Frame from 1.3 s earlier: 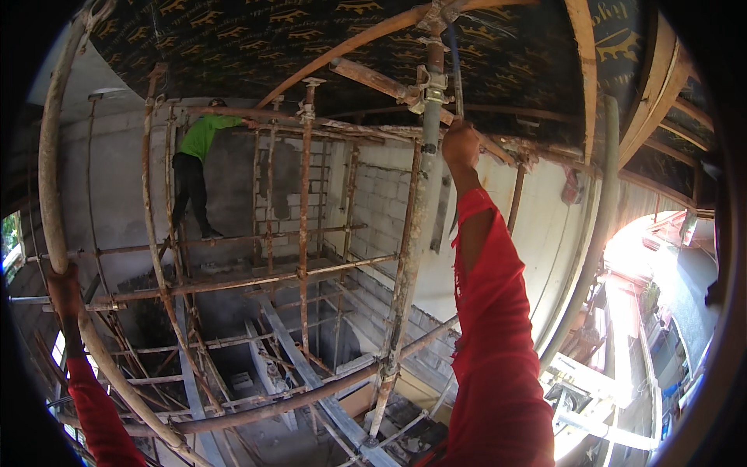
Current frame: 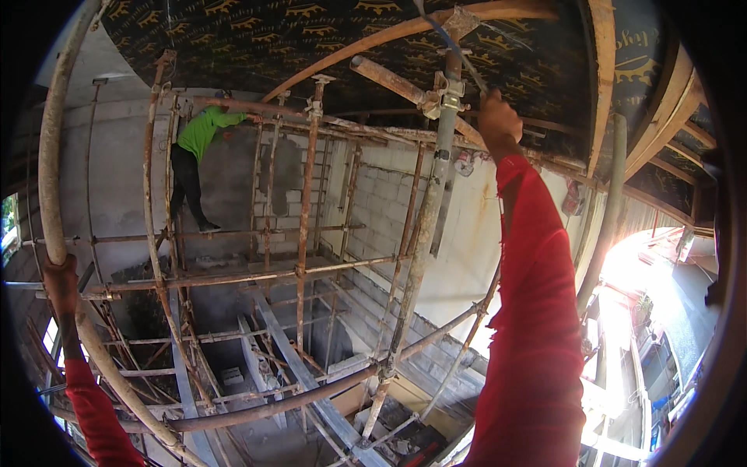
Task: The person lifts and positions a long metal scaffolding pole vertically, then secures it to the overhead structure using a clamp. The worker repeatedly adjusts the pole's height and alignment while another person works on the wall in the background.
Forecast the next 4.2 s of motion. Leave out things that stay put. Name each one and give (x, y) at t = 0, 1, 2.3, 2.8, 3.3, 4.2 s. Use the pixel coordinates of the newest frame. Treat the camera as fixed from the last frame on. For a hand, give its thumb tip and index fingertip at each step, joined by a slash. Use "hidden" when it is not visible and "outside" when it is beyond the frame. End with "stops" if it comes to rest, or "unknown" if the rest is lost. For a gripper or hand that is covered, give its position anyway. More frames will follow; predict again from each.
metal crowbar: (490, 103) (500, 165) (484, 134) (480, 120) (448, 121) (520, 221)
right hand: (485, 100)/(492, 105) (502, 146)/(490, 153) (486, 117)/(477, 120) (487, 100)/(477, 109) (445, 103)/(446, 125) (508, 263)/(492, 278)

